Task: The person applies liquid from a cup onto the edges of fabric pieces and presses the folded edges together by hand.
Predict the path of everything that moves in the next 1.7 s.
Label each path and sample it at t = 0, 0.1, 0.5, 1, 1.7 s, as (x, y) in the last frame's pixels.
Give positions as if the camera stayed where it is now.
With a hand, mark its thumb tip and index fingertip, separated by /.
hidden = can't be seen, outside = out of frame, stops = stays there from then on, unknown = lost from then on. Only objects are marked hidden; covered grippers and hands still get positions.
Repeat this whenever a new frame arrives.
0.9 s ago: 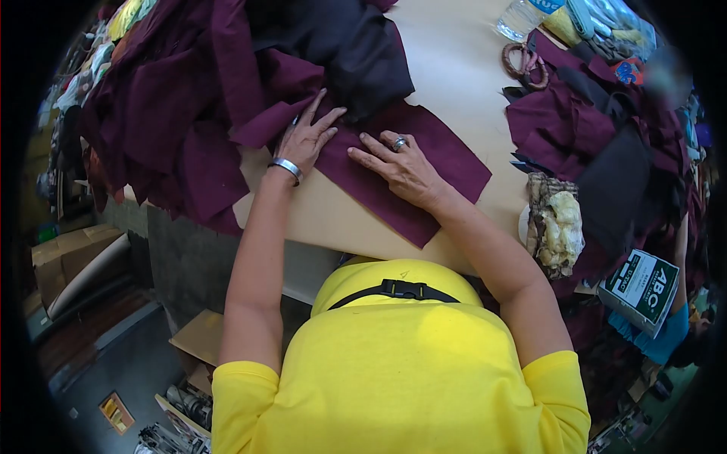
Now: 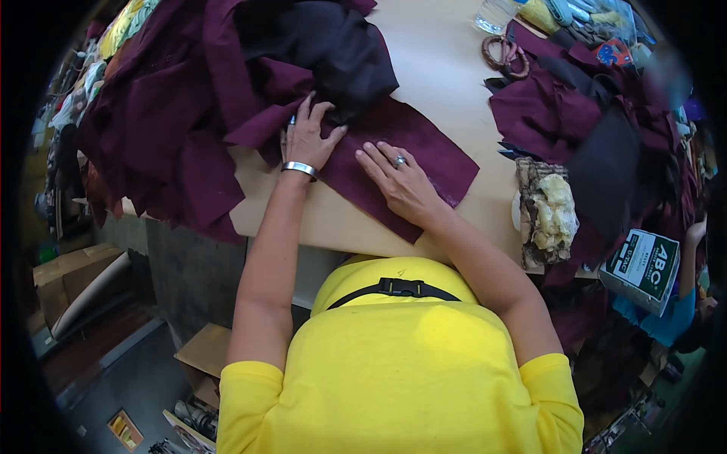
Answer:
left hand: (341, 129)/(328, 106) (340, 130)/(327, 105) (343, 127)/(329, 103) (343, 129)/(342, 115) (348, 178)/(351, 163)
right hand: (382, 178)/(361, 153) (396, 189)/(379, 163) (451, 236)/(442, 209) (447, 195)/(437, 173) (438, 93)/(431, 76)

